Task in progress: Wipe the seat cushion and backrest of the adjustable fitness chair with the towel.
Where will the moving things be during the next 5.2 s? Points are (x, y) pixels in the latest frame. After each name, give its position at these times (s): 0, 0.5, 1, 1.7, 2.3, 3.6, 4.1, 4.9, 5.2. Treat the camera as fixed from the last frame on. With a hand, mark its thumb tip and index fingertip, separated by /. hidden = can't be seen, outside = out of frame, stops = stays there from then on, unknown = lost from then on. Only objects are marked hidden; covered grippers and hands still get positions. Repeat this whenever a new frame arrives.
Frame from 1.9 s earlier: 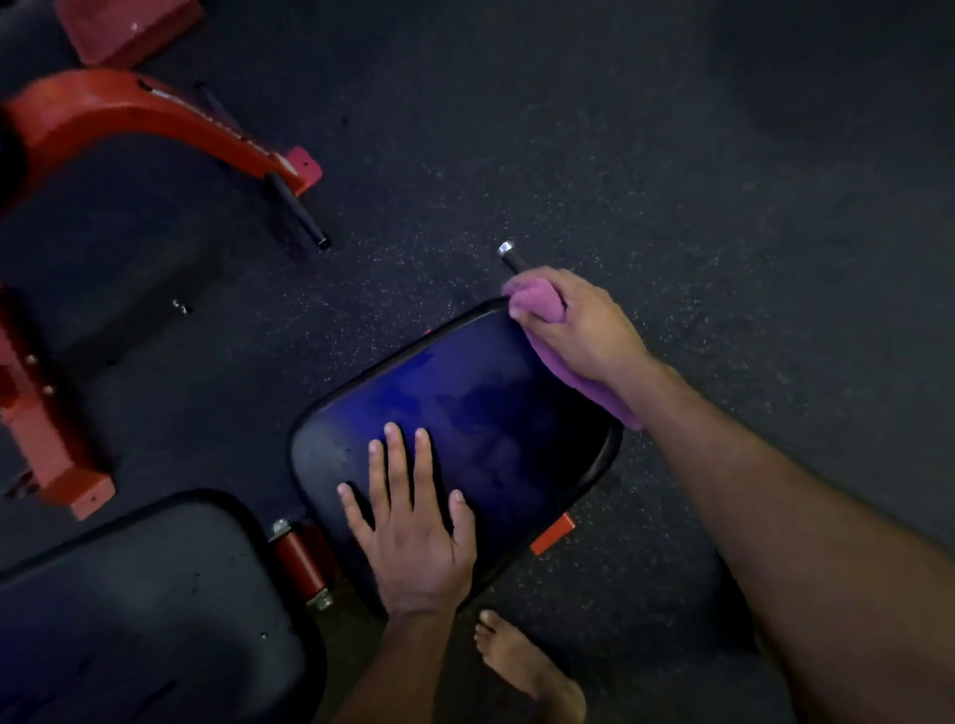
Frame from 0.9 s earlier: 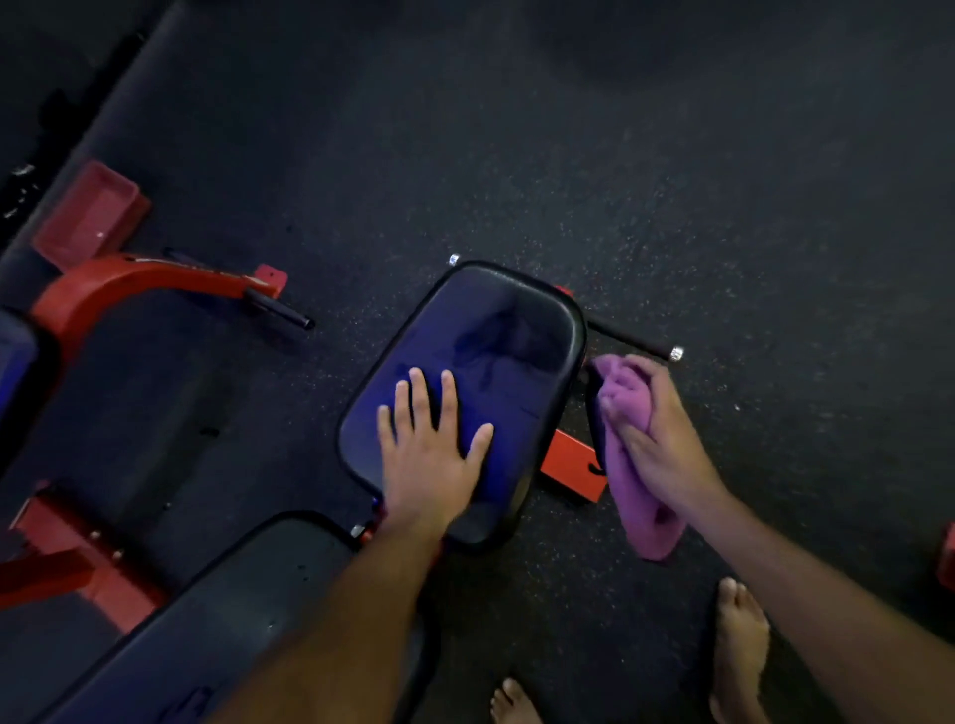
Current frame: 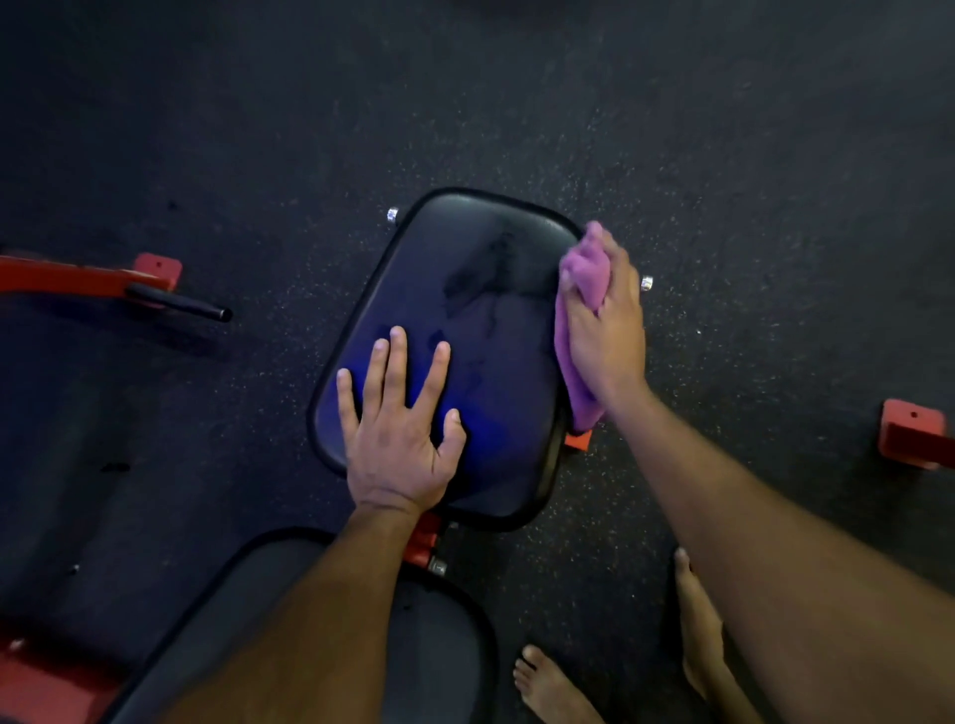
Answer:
pink towel: (577, 325) (552, 433) (552, 446) (388, 488) (478, 468) (432, 479) (545, 488) outside hidden
left hand: (448, 410)/(432, 345) (445, 411)/(432, 345) (446, 409)/(435, 345) (328, 723)/(249, 646) (329, 722)/(248, 647) (332, 722)/(253, 646) (332, 723)/(257, 648) outside/(231, 659) outside
right hand: (571, 286)/(596, 249) (565, 360)/(591, 335) (545, 396)/(580, 358) (403, 512)/(288, 516) (550, 533)/(550, 534) (407, 553)/(353, 546) (523, 550)/(463, 527) outside/(385, 716) unknown

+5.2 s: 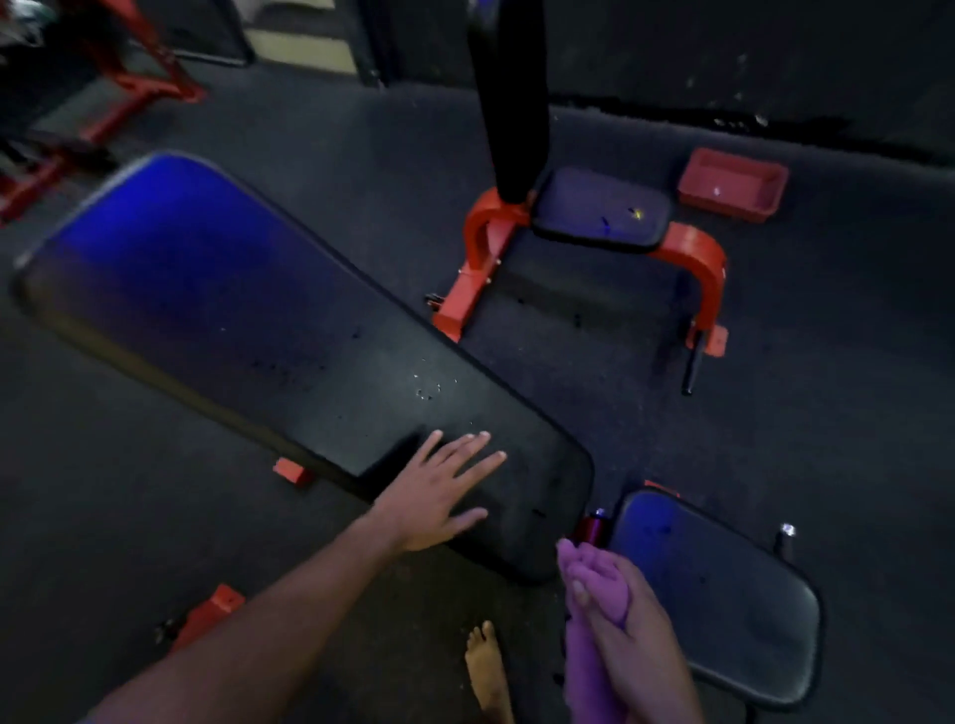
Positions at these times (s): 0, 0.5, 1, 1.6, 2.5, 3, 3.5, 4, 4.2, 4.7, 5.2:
pink towel: (591, 624) (437, 506) (230, 240) (140, 148) (176, 167) (234, 197) (30, 245) (186, 159) (153, 168) (139, 184) (191, 185)
left hand: (479, 502)/(491, 443) (298, 406)/(248, 324) (117, 284)/(39, 244) (110, 277)/(56, 245) (108, 287)/(57, 242) (168, 309)/(98, 286) (173, 326)/(129, 291) (173, 326)/(127, 290) (173, 324)/(127, 289) (177, 318)/(127, 283) (183, 315)/(129, 280)
right hand: (564, 579)/(566, 556) (393, 454)/(377, 406) (171, 203)/(153, 167) (65, 138)/(78, 142) (85, 182)/(121, 184) (175, 186)/(157, 151) outside/(1, 287) (108, 177)/(107, 183) (62, 205)/(67, 200) (72, 215)/(50, 196) (159, 177)/(134, 142)

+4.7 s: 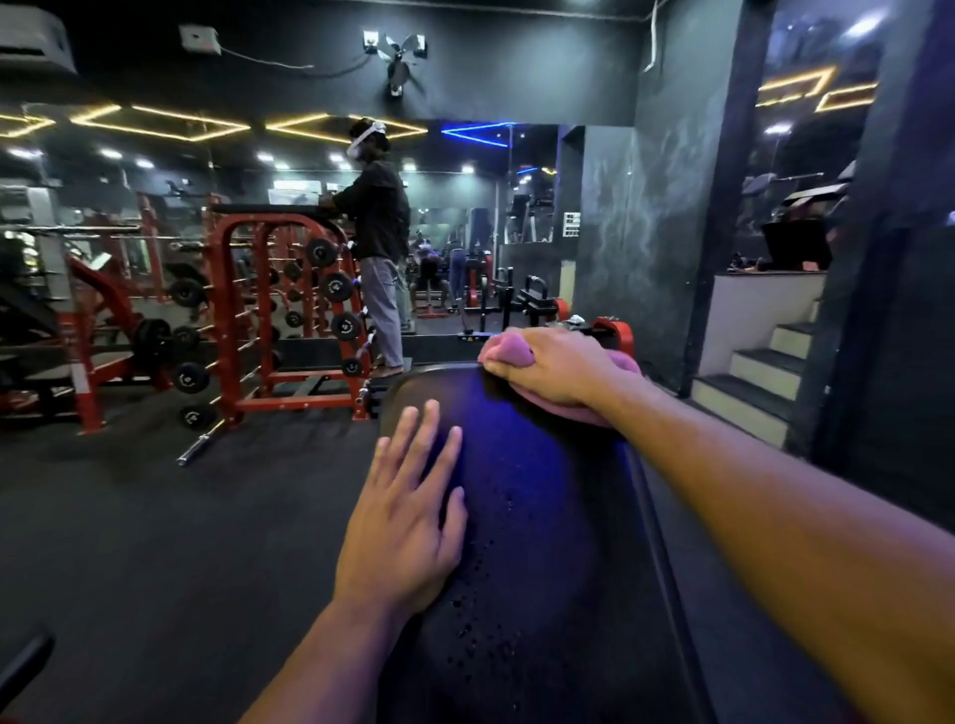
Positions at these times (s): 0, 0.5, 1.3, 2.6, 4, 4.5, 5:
pink towel: (545, 376) (582, 403) (661, 575) (692, 580) (584, 394) (633, 529) (505, 378)
left hand: (455, 489)/(457, 431) (462, 490)/(462, 430) (472, 499)/(445, 437) (465, 502)/(429, 455) (496, 690)/(464, 590) (501, 691)/(466, 589) (503, 721)/(479, 613)
right hand: (480, 362)/(484, 350) (564, 381)/(572, 351) (627, 480)/(637, 457) (672, 574)/(674, 514) (539, 385)/(536, 362) (575, 569)/(551, 509) (423, 414)/(424, 365)

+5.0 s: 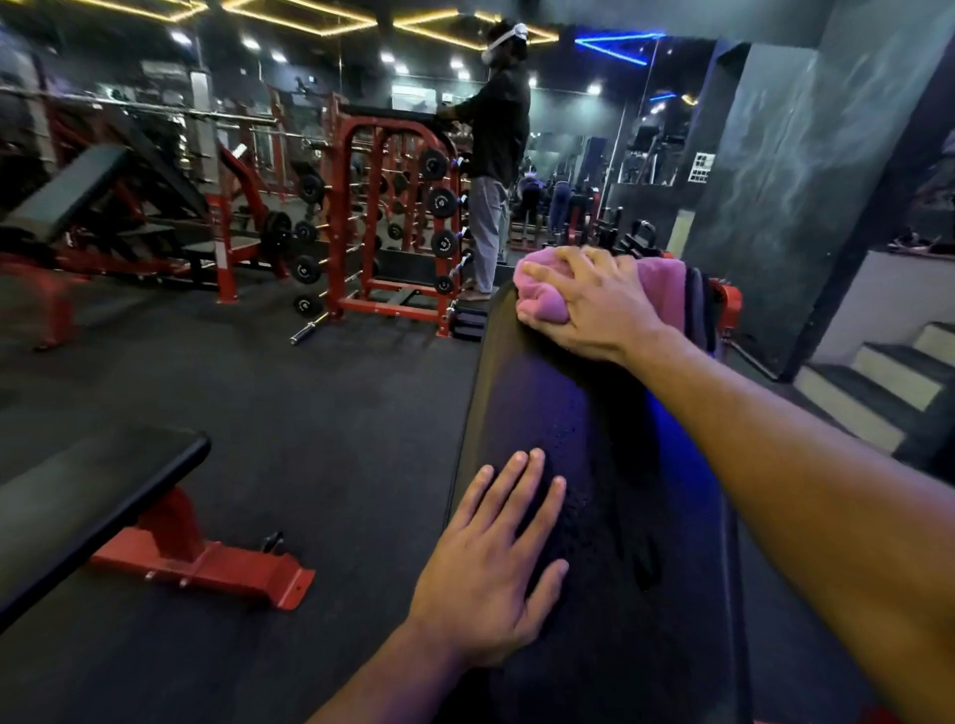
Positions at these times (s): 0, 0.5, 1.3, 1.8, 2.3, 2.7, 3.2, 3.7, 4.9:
pink towel: (612, 294) (599, 375) (592, 304) (530, 289) (482, 346) (497, 298) (504, 294) (556, 344) (705, 460)
left hand: (556, 556)/(551, 477) (544, 606)/(539, 522) (532, 606)/(535, 522) (534, 603)/(537, 520) (533, 601)/(532, 519) (531, 601)/(531, 519) (531, 603)/(531, 519) (532, 606)/(542, 523) (533, 599)/(539, 522)
right hand: (530, 312)/(536, 270) (537, 409)/(519, 351) (519, 337)/(510, 293) (489, 339)/(450, 314) (423, 448)/(457, 417) (436, 350)/(466, 336) (427, 323)/(469, 312) (513, 340)/(529, 330) (644, 451)/(659, 387)

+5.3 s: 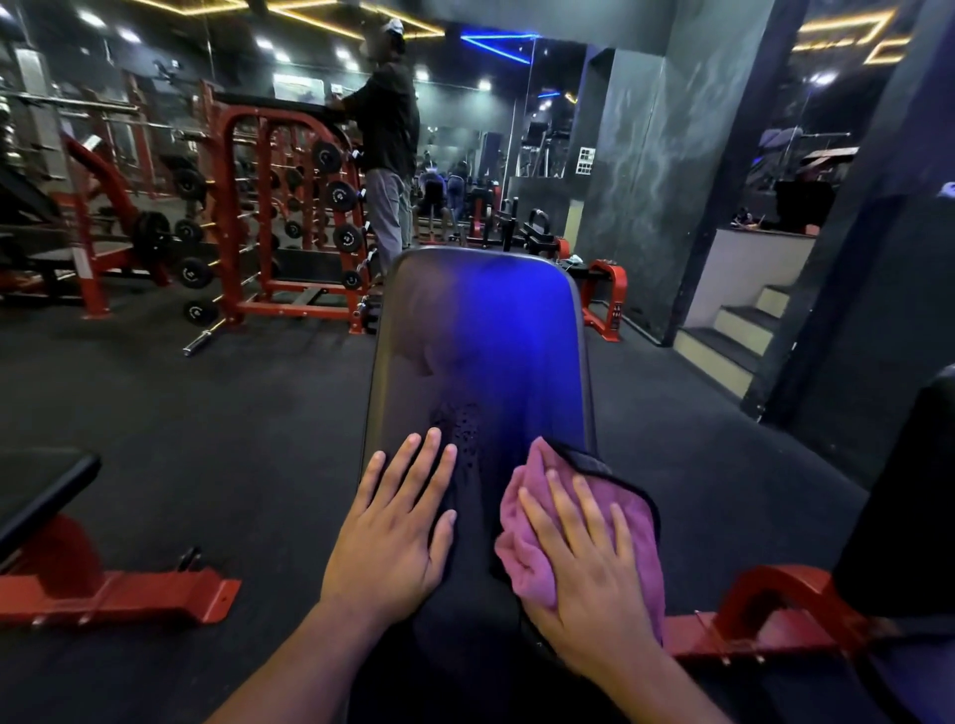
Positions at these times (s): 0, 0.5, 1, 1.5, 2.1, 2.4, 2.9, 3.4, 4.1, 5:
pink towel: (579, 537) (593, 484) (587, 430) (606, 574) (584, 461) (572, 463) (447, 368) (451, 474) (436, 410) (371, 404)
left hand: (444, 512)/(442, 449) (446, 511)/(444, 448) (445, 509)/(444, 448) (449, 512)/(442, 450) (440, 503)/(444, 448) (449, 618)/(430, 545) (436, 671)/(418, 589) (428, 664)/(414, 590) (428, 669)/(418, 591) (410, 698)/(427, 608)
right hand: (521, 569)/(529, 479) (569, 468)/(591, 423) (552, 360)/(587, 366) (565, 507)/(593, 486) (565, 418)/(592, 401) (529, 489)/(536, 418) (374, 406)/(367, 359) (402, 534)/(372, 476) (380, 467)/(361, 423) (322, 516)/(343, 473)

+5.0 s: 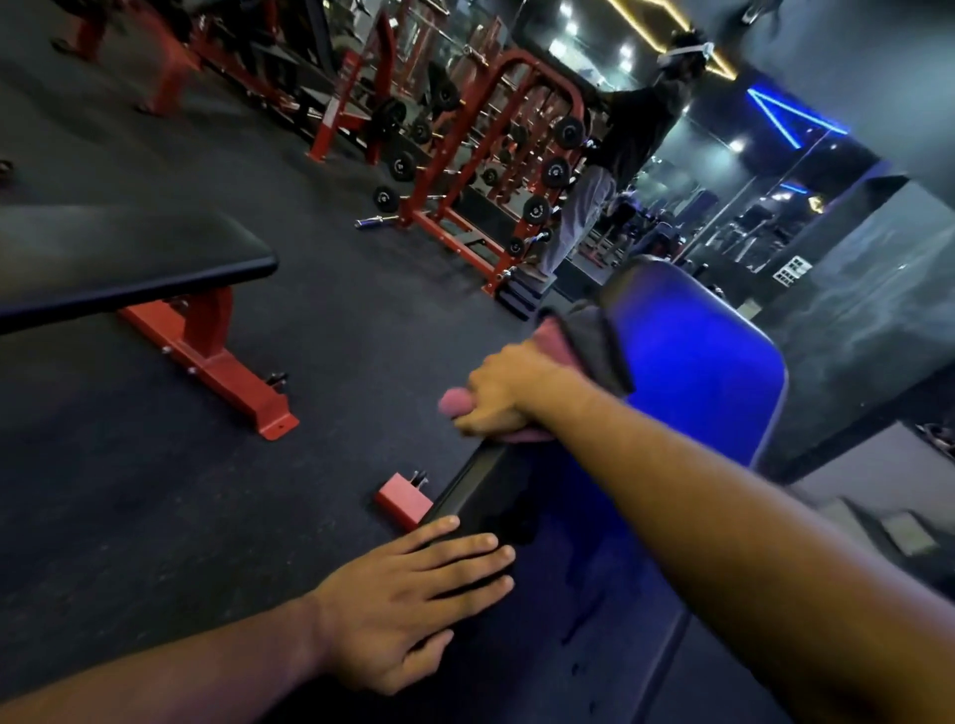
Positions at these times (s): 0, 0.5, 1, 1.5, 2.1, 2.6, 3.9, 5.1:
pink towel: (549, 366) (574, 337) (530, 439) (704, 669) outside outside (668, 634) outside
left hand: (446, 625)/(505, 566) (446, 627)/(507, 566) (444, 629)/(509, 578) (483, 634)/(510, 574) (480, 627)/(518, 563) (479, 625)/(518, 560) (574, 573)/(604, 515) (580, 576)/(604, 516)
right hand: (456, 428)/(484, 405) (482, 387)/(515, 369) (412, 472)/(445, 439) (661, 571)/(718, 584) (526, 702)/(558, 633) (517, 695)/(555, 630) (676, 580)/(727, 554) (642, 690)/(677, 667)

